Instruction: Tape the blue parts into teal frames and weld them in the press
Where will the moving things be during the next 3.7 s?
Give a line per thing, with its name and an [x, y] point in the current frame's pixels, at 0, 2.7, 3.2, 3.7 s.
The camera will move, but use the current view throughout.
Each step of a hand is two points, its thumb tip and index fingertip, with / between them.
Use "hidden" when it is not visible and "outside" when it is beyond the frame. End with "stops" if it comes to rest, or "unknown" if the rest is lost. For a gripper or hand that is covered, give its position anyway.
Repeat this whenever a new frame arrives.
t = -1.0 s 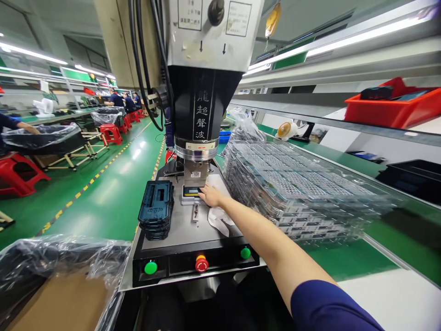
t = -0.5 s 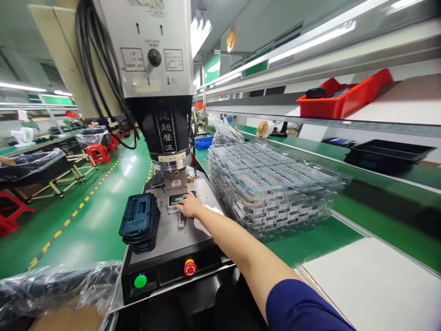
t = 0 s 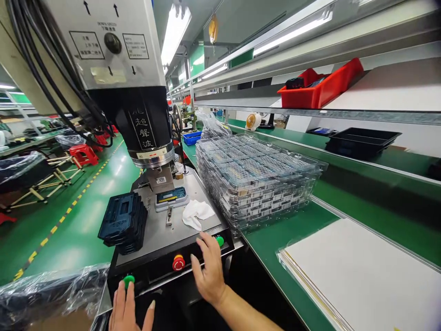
teal plastic frame: [171, 196] [160, 200] [152, 215] [138, 239]
left hand: [148, 301]/[130, 280] outside/[151, 325] outside/[149, 328] outside/[148, 329]
right hand: [196, 257]/[196, 240] [170, 201]/[174, 199] unknown

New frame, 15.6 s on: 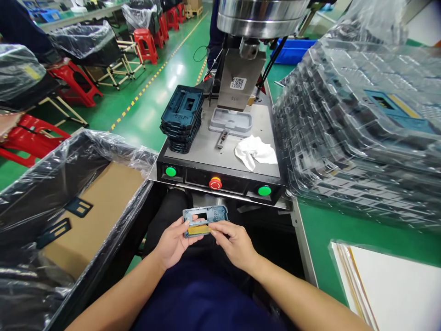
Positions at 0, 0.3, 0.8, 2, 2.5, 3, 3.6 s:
teal plastic frame: [205, 221] [207, 220] [200, 219] [222, 170] [232, 114] [232, 116] [224, 115]
narrow part with yellow tape: [200, 230] [203, 230] [201, 227] [220, 176] [230, 120] [227, 119] [222, 120]
left hand: [190, 221]/[196, 216] [198, 227]/[199, 220] [196, 227]/[191, 219] [183, 218]/[179, 205] [181, 222]/[183, 207] [182, 221]/[184, 206] [187, 222]/[184, 205]
right hand: [213, 231]/[205, 227] [212, 231]/[204, 227] [221, 226]/[218, 214] [231, 188]/[236, 162] [235, 127]/[243, 114] [234, 125]/[235, 117] [226, 119]/[228, 122]

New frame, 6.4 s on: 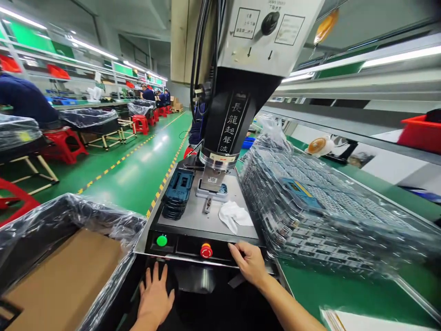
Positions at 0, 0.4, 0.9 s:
right hand: [230, 245]/[236, 259] [221, 197]/[222, 195] [212, 190]/[213, 192]

